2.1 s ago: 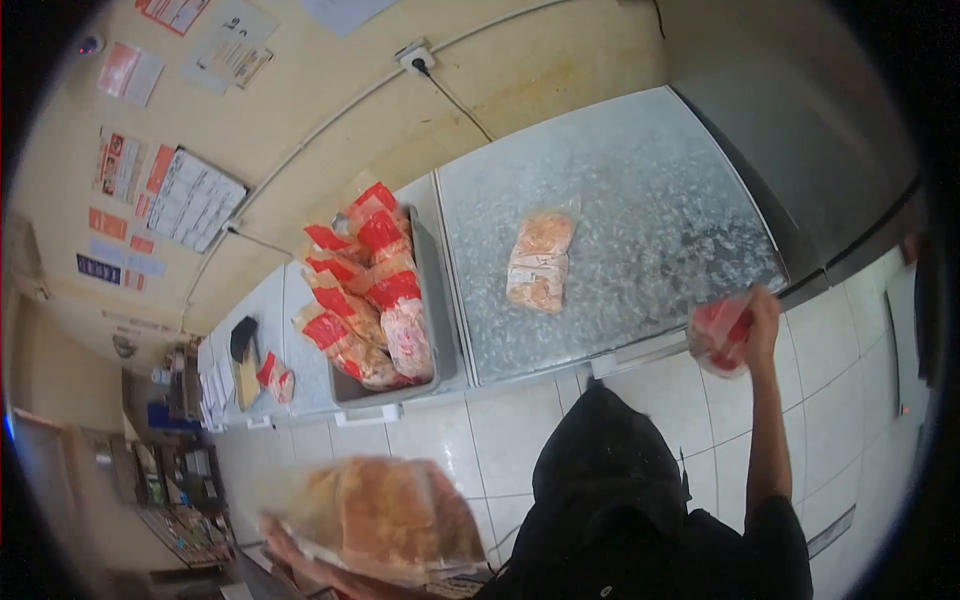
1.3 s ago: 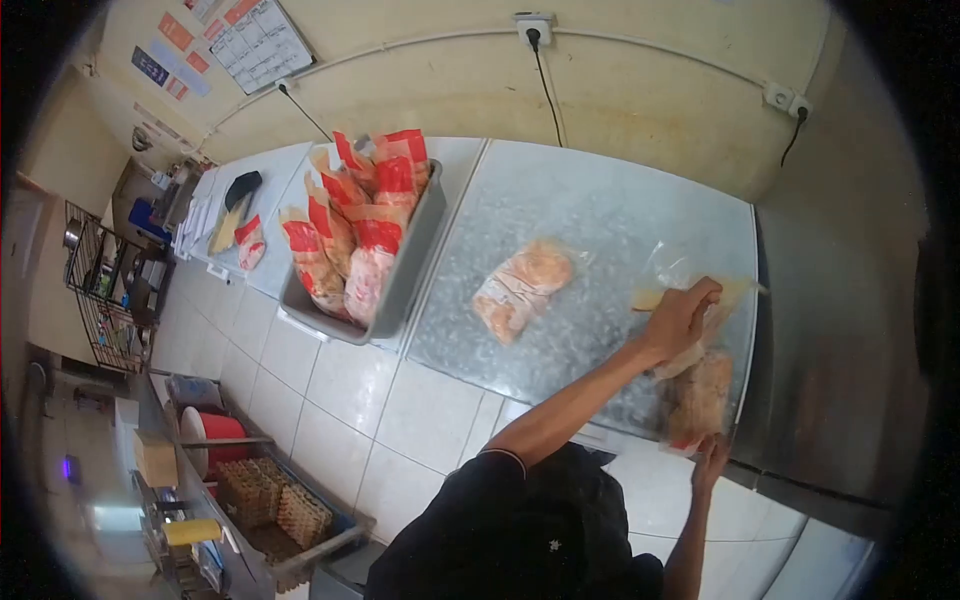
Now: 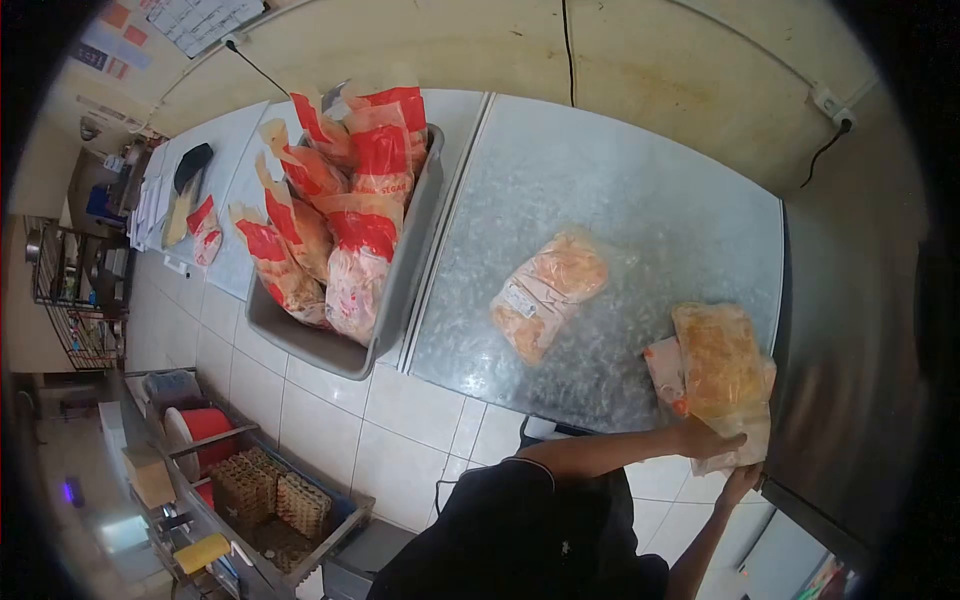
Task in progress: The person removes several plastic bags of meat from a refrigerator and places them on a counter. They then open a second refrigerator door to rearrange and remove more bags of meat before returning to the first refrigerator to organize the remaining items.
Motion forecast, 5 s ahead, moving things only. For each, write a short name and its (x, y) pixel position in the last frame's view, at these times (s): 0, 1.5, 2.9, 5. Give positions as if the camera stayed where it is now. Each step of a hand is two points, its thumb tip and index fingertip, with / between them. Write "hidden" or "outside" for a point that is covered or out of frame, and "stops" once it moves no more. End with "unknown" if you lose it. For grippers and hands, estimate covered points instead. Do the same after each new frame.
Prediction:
bunch of clear bags of yellowish meat: (717, 369) (666, 343) (729, 553) hidden
bunch of meat bags with orange and red print: (762, 393) (730, 405) (757, 540) hidden
left hand: (741, 438)/(744, 420) (644, 451)/(660, 430) unknown

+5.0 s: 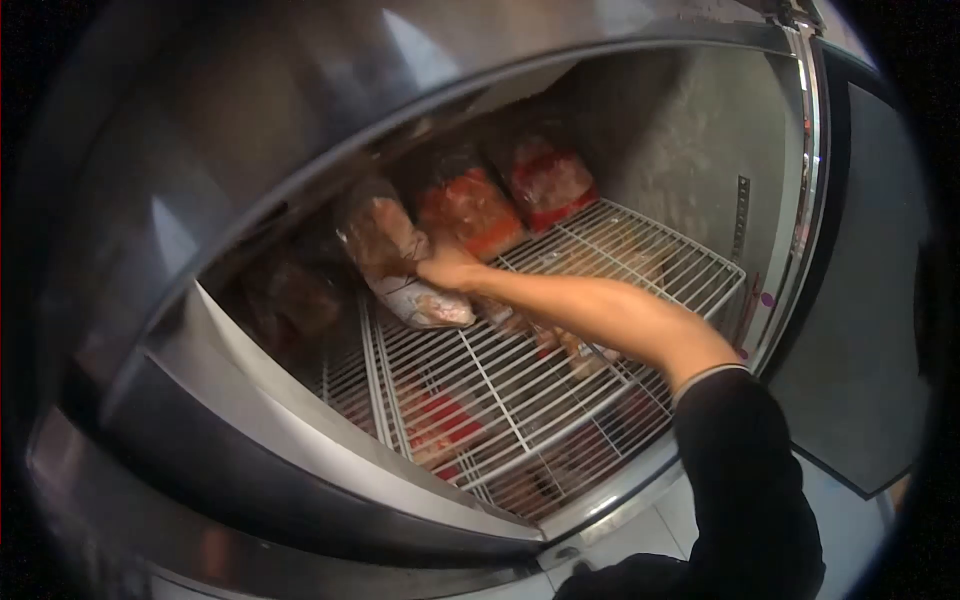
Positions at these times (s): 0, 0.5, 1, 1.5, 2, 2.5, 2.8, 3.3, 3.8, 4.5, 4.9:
lower steel refrigerator door: (643, 494) (643, 494) (643, 494) (643, 494) (643, 494) (647, 509) (646, 511) (692, 530) (725, 523) (772, 464) (774, 453)

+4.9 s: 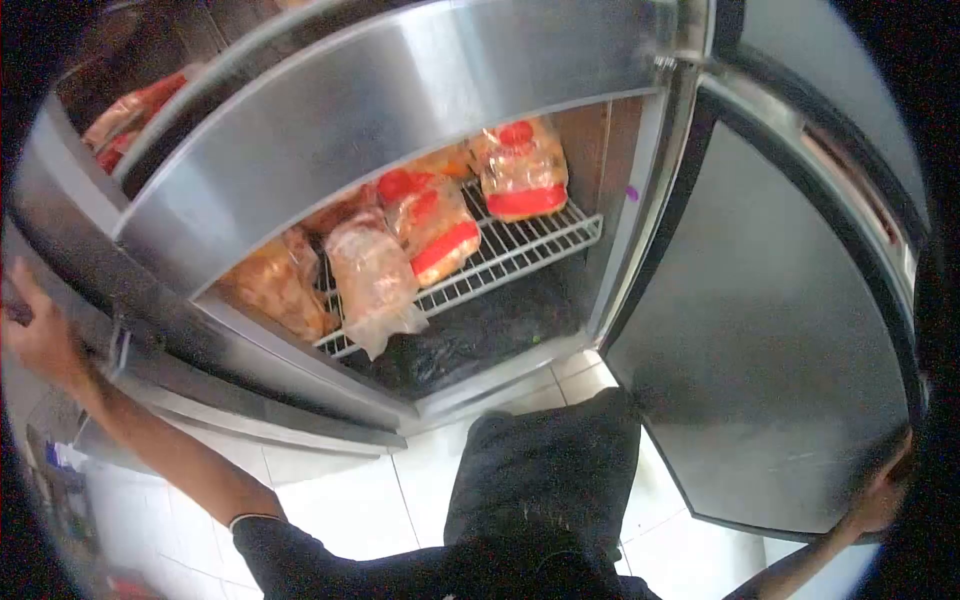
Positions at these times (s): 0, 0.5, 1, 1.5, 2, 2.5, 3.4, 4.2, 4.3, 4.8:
lower steel refrigerator door: (773, 322) (736, 295) stops
chicken bag with red stripe: (430, 225) (430, 225) (434, 222) (422, 206) (439, 215) (529, 181) (520, 183) (525, 182) stops

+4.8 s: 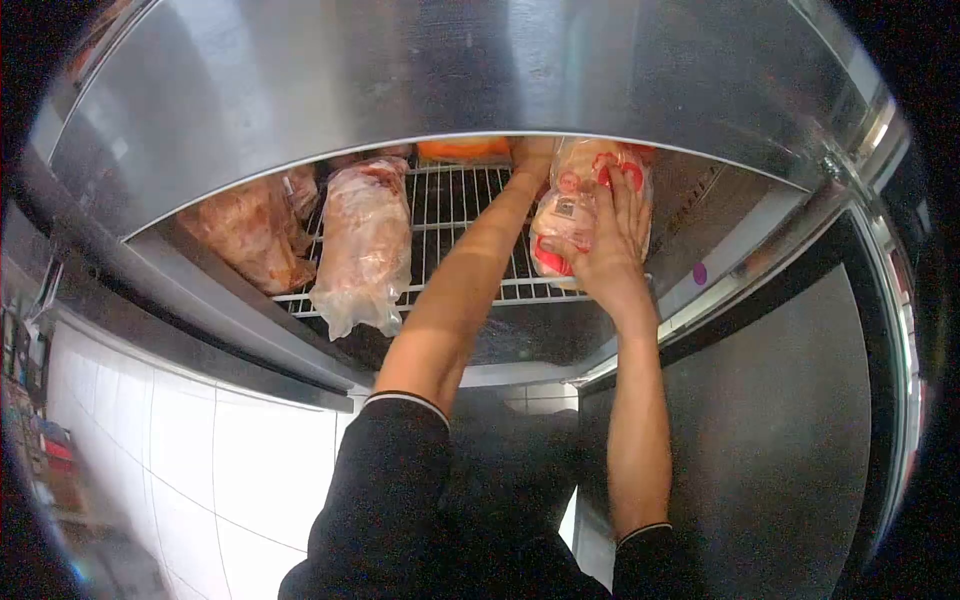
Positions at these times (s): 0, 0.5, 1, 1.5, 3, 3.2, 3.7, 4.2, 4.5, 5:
chicken bag with red stripe: (588, 207) (583, 208) (587, 227) stops
clear bag of pale pink meat: (363, 240) (363, 240) (354, 236) (359, 249) (358, 219) hidden hidden hidden hidden hidden
left hand: (562, 116)/(551, 115) (452, 186)/(442, 153) (326, 305)/(328, 283) (323, 274)/(320, 252) (364, 208)/(310, 182) (365, 203)/(350, 187) (362, 177)/(348, 169) (354, 183)/(346, 181) (358, 187)/(357, 192) (355, 188)/(345, 166)
right hand: (561, 241)/(594, 181) (547, 255)/(568, 212) (353, 336)/(368, 219) (362, 313)/(361, 219) (377, 200)/(385, 178) (394, 161)/(406, 146) (384, 152)/(400, 136) (380, 147)/(397, 130) (383, 160)/(402, 139) (389, 161)/(408, 138)

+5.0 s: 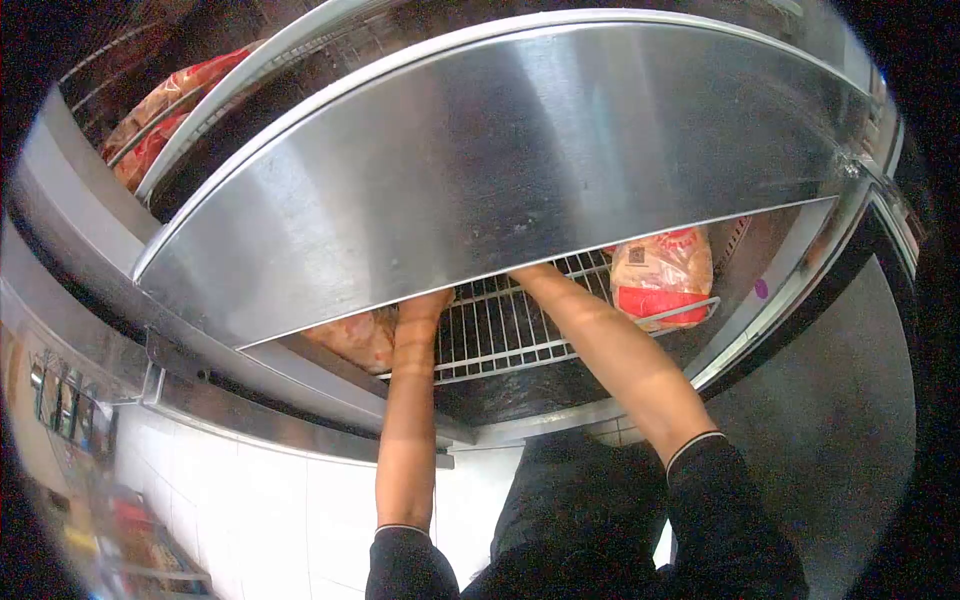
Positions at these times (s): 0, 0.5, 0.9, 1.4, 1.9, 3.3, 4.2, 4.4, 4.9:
chicken bag with red stripe: (662, 273) (662, 273) (662, 273) (662, 273) (662, 273) (667, 237) (652, 237) (648, 237) (658, 240)
left hand: (434, 262)/(420, 241) (449, 250)/(436, 235) (555, 298)/(541, 272) (518, 368)/(503, 345) (513, 381)/(497, 358) (507, 371)/(500, 358) (507, 380)/(498, 363) stops
right hand: (470, 239)/(481, 213) (491, 248)/(498, 218) (698, 353)/(656, 342) (666, 444)/(669, 432) unknown

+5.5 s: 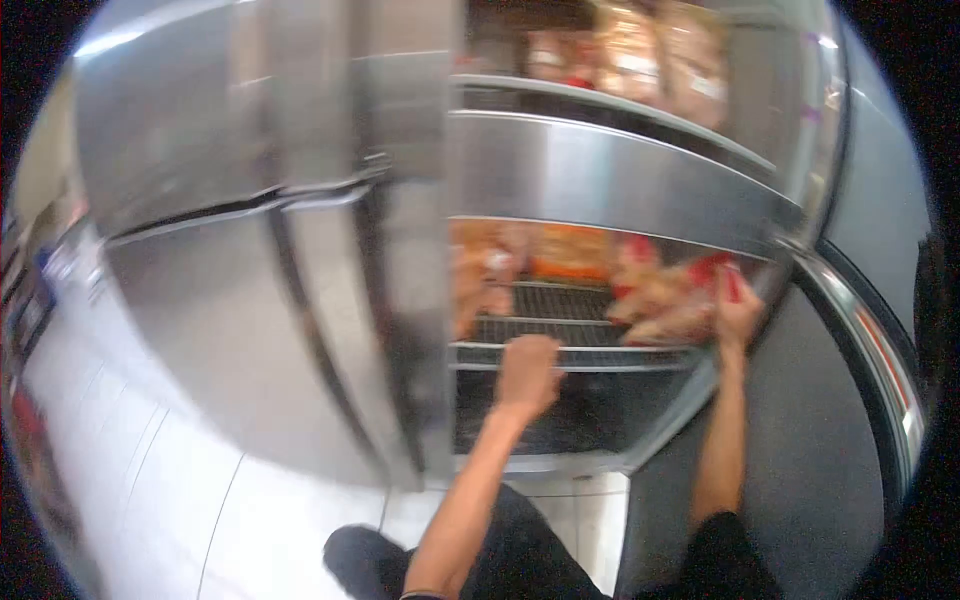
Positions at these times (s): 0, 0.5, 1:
left hand: (556, 378)/(554, 351) (514, 467)/(517, 450) (500, 483)/(500, 468)
right hand: (719, 272)/(724, 270) (678, 228)/(682, 211) (675, 237)/(684, 223)

